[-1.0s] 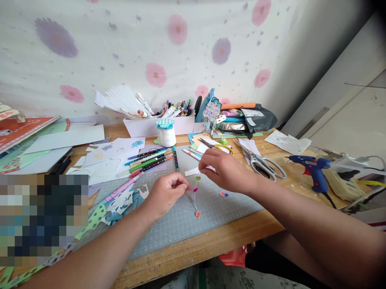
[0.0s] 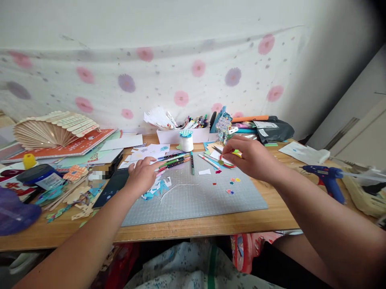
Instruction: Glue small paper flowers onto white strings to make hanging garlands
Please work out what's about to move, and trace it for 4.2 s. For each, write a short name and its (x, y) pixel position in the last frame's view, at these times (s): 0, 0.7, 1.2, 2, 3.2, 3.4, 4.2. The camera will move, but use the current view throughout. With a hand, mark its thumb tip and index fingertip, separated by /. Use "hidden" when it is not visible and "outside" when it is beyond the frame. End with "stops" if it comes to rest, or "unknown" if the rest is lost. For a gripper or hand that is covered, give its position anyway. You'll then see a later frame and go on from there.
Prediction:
white string garland with colorful paper flowers: (221, 170) (221, 197) (215, 193) stops
loose length of white string: (173, 187) (173, 187) (173, 187) (183, 184) (228, 177) (225, 167) (202, 185)
left hand: (161, 171)/(165, 168) (205, 196)/(224, 203) (202, 216)/(215, 219) (174, 183)/(175, 187) (235, 169)/(232, 171) (221, 170)/(221, 176) (204, 174)/(205, 174)
right hand: (227, 154)/(225, 158) (223, 169)/(220, 172) (218, 170)/(216, 171) (199, 181)/(197, 182) (237, 164)/(235, 162) (233, 167)/(232, 166) (236, 179)/(233, 181)

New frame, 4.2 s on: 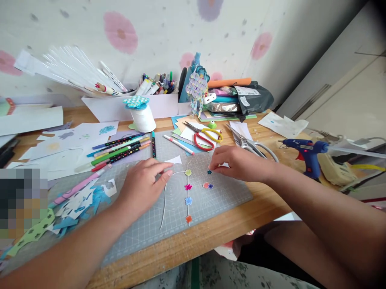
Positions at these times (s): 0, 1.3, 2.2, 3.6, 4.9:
loose length of white string: (165, 191) (158, 202) stops
small blue paper flower with white back: (210, 186) (223, 174) (176, 185) (159, 171) (165, 170)
blue hot glue gun: (308, 153) (308, 153) (308, 153) (331, 143) (213, 185)
left hand: (170, 170)/(172, 167) (166, 193)/(166, 202) (169, 188)/(165, 188) (157, 168)/(157, 176) (159, 172)/(164, 175)
right hand: (216, 170)/(211, 174) (225, 173)/(224, 177) (182, 187)/(172, 188) (304, 150)/(302, 147) (206, 198)/(200, 193)

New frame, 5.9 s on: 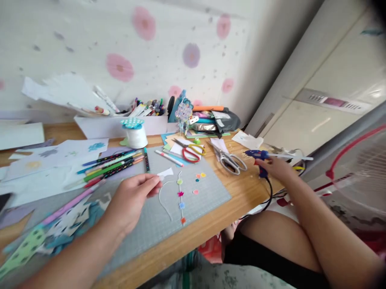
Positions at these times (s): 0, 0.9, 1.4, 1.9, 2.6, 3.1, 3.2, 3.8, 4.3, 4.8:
loose length of white string: (161, 201) (155, 204) (169, 184) (170, 186) (165, 192) (166, 189) stops
small blue paper flower with white back: (161, 178) (160, 183) (168, 188) (168, 190) (166, 192) hidden hidden hidden (169, 189) (168, 190)
left hand: (162, 177)/(160, 182) (161, 180)/(161, 185) (168, 186)/(166, 192) (169, 188)/(167, 195) (168, 187)/(167, 193) (169, 188)/(168, 196) (169, 188)/(168, 195) (171, 190)/(170, 191) (171, 192)/(169, 193) (168, 190)/(167, 194)
right hand: (257, 163)/(263, 168) (171, 213)/(172, 221) (177, 174)/(181, 179) (177, 181)/(174, 180) (175, 188)/(165, 183) (172, 187)/(164, 187) (172, 187)/(164, 187) (175, 186)/(169, 183) (175, 186)/(170, 186) (176, 185)/(175, 191)

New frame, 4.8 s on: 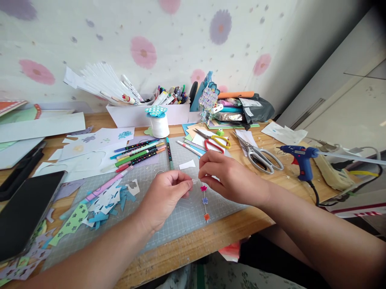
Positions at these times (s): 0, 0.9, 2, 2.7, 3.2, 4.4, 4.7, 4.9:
right hand: (203, 178)/(202, 183) (202, 175)/(202, 179) (202, 174)/(202, 179) (201, 174)/(201, 179) (201, 174)/(201, 178) (202, 173)/(202, 178) (203, 173)/(204, 176) (203, 172)/(204, 175)

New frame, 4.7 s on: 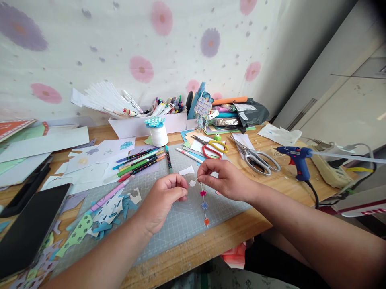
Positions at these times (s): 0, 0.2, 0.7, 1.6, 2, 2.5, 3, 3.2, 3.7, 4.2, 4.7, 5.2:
small blue paper flower with white back: (192, 183) (193, 183) (193, 184) (190, 184) (190, 183) (189, 183) (186, 180) (186, 181) (186, 177) stops
left hand: (188, 190)/(188, 190) (190, 188)/(190, 188) (196, 190)/(196, 188) (191, 190)/(188, 192) (189, 186)/(188, 186) (191, 185)/(189, 188) (188, 180)/(188, 185) (187, 180)/(187, 185) (187, 178)/(187, 183) (188, 180)/(189, 186) stops
right hand: (199, 178)/(201, 182) (200, 177)/(201, 181) (197, 177)/(198, 182) (198, 176)/(200, 180) (198, 176)/(200, 180) (199, 175)/(200, 180) (196, 185)/(194, 189) (197, 187)/(194, 191) (195, 182)/(193, 185) (191, 180)/(192, 182) stops

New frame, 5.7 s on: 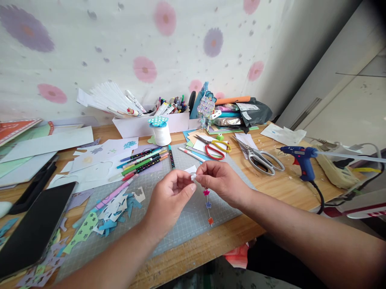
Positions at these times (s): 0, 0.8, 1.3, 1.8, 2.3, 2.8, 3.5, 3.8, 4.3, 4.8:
loose length of white string: (194, 177) (192, 181) (191, 181) (192, 179) (189, 178) (190, 181) (191, 182) (177, 186) (189, 180) (189, 181)
left hand: (195, 184)/(193, 182) (184, 180)/(189, 184) (183, 181)/(187, 185) (186, 182)/(187, 182) (184, 181)/(187, 181) (183, 183)/(189, 185) (184, 185)/(190, 187) (185, 184)/(189, 185) (185, 177)/(188, 181) (186, 179)/(187, 185)

